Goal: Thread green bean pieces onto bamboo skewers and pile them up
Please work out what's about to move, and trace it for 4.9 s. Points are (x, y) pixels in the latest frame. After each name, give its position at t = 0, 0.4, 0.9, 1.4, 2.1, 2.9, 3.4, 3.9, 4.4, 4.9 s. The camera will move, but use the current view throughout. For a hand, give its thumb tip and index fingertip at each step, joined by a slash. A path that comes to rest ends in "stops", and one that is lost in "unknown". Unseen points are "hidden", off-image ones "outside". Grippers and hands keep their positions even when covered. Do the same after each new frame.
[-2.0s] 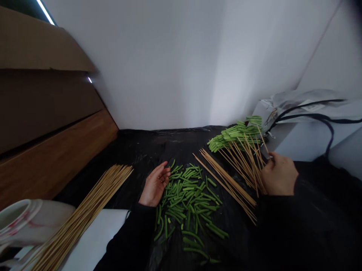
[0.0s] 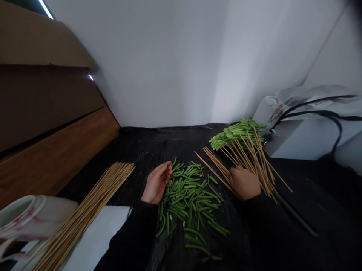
bamboo skewer: hidden hidden hidden (230, 157) (221, 168) (237, 188) (241, 191) (247, 192) (235, 189) (244, 191)
left hand: (169, 166)/(170, 163) (169, 167)/(170, 163) (169, 167)/(170, 163) (168, 166)/(170, 162) (172, 167)/(174, 164) (189, 188)/(189, 186) (184, 179)/(187, 178) (182, 179)/(189, 176) (179, 180)/(188, 174) (180, 179)/(188, 173)
right hand: (232, 174)/(233, 178) (233, 174)/(233, 178) (232, 172)/(233, 177) (233, 162)/(229, 155) (223, 175)/(215, 167) (217, 180)/(209, 174) (218, 185)/(214, 186) (223, 182)/(219, 184) (213, 185)/(208, 185) (220, 183)/(217, 185)

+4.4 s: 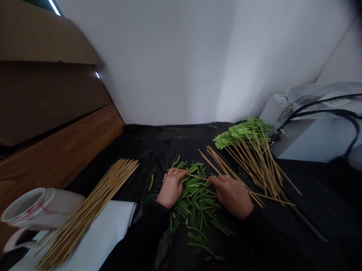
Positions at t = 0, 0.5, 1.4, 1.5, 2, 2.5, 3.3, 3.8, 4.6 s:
bamboo skewer: (240, 189) (249, 192) (243, 191) (241, 189) (230, 188) (229, 191) (231, 194) (231, 196) (231, 198)
left hand: (183, 178)/(191, 172) (183, 177)/(192, 171) (188, 177)/(190, 178) (187, 177)/(186, 179) (180, 167)/(182, 166) (181, 167)/(182, 166) (183, 169)/(184, 168) (184, 171)/(186, 170) (186, 173)/(188, 172)
right hand: (217, 184)/(212, 184) (224, 182)/(221, 184) (219, 180)/(218, 183) (218, 180)/(217, 182) (215, 183)/(206, 174) (214, 186)/(204, 176) (213, 186)/(208, 185) (214, 188)/(208, 190) (211, 187)/(209, 193)

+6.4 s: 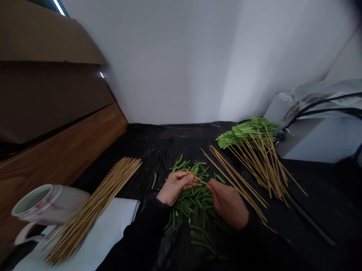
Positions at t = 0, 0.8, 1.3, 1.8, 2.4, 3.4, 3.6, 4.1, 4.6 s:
bamboo skewer: (235, 204) (246, 192) (244, 189) (240, 193) (241, 192) (239, 196) (240, 196) (240, 196) (240, 200)
green bean piece: (193, 175) (216, 166) (218, 165) (217, 169) (218, 167) (206, 177) (206, 177) (206, 178) (206, 181)
left hand: (196, 177)/(198, 180) (222, 223)/(221, 215) (216, 208)/(216, 210) (207, 194)/(215, 190) (212, 194)/(215, 193) (189, 171)/(190, 166) (189, 171)/(190, 166) (189, 170)/(189, 167) (190, 173)/(190, 170)
right hand: (209, 187)/(209, 195) (224, 176)/(217, 168) (226, 174)/(219, 166) (222, 175)/(219, 176) (223, 174)/(220, 174) (216, 185)/(208, 178) (216, 185)/(208, 178) (215, 186)/(208, 179) (215, 188)/(208, 187)

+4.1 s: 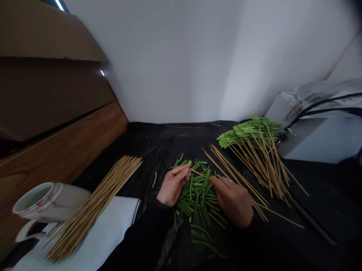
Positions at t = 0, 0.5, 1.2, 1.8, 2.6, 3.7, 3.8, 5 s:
bamboo skewer: (242, 196) (241, 200) (242, 201) (241, 203) (239, 204) (239, 203) (242, 198) (248, 198)
green bean piece: (207, 177) (207, 180) (208, 181) (207, 182) (206, 182) (205, 181) (212, 174) (215, 173)
green bean piece: (189, 166) (190, 167) (194, 169) (194, 170) (196, 173) (203, 179) (209, 173) (213, 171)
left hand: (190, 169)/(190, 166) (191, 172)/(191, 169) (194, 174)/(193, 171) (196, 175)/(195, 173) (198, 177)/(198, 176) (202, 181)/(202, 180) (193, 172)/(195, 169) (193, 182)/(200, 183)
right hand: (217, 185)/(209, 178) (217, 187)/(209, 186) (216, 188)/(210, 189) (216, 189)/(210, 191) (214, 189)/(207, 191) (212, 187)/(206, 189) (217, 181)/(212, 182) (221, 178)/(216, 173)

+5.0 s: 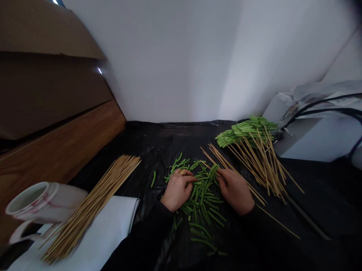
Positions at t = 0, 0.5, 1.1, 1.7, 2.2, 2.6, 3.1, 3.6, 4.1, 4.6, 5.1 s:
bamboo skewer: (247, 196) (241, 193) (235, 195) (236, 196) (235, 198) (236, 199) (236, 201) (237, 200) (255, 197) (251, 206) (245, 196)
green bean piece: (214, 172) (210, 173) (205, 177) (206, 177) (205, 179) (206, 179) (206, 180) (205, 180) (224, 166) (212, 176) (214, 174)
green bean piece: (212, 170) (208, 172) (203, 176) (203, 176) (203, 177) (203, 178) (204, 179) (203, 179) (222, 164) (209, 175) (212, 172)
green bean piece: hidden hidden (187, 164) (188, 165) (189, 166) (190, 168) (192, 169) (199, 175) (218, 161) (206, 173) (208, 169)
left hand: (192, 181)/(199, 182) (195, 182)/(198, 182) (188, 168)/(190, 163) (189, 169)/(189, 164) (189, 169)/(190, 166) (191, 171)/(191, 167) (192, 173)/(193, 169) (199, 178)/(199, 177) (202, 180)/(204, 176) (205, 185)/(208, 183) (204, 182)/(207, 179)
right hand: (220, 177)/(215, 172) (216, 177)/(211, 177) (213, 184)/(205, 179) (214, 184)/(206, 179) (213, 186)/(204, 182) (213, 187)/(206, 185) (213, 187)/(208, 190) (212, 188)/(207, 192) (227, 172)/(224, 171) (215, 181)/(216, 184) (217, 178)/(215, 176)

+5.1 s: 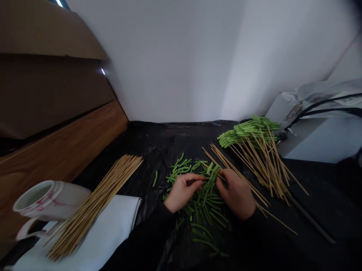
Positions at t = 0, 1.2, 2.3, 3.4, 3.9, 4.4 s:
bamboo skewer: (246, 196) (245, 195) (251, 193) (239, 192) stops
green bean piece: (215, 174) (210, 174) (214, 170) (202, 175) stops
green bean piece: (213, 172) (208, 172) (212, 168) (199, 173) stops
green bean piece: (209, 169) (203, 170) (208, 166) (195, 171) stops
left hand: (205, 182)/(208, 179) (189, 168)/(189, 164) (191, 166)/(192, 161) (185, 170)/(188, 166) stops
right hand: (218, 178)/(217, 176) (218, 181)/(212, 174) (223, 178)/(217, 173) (213, 181)/(204, 175) stops

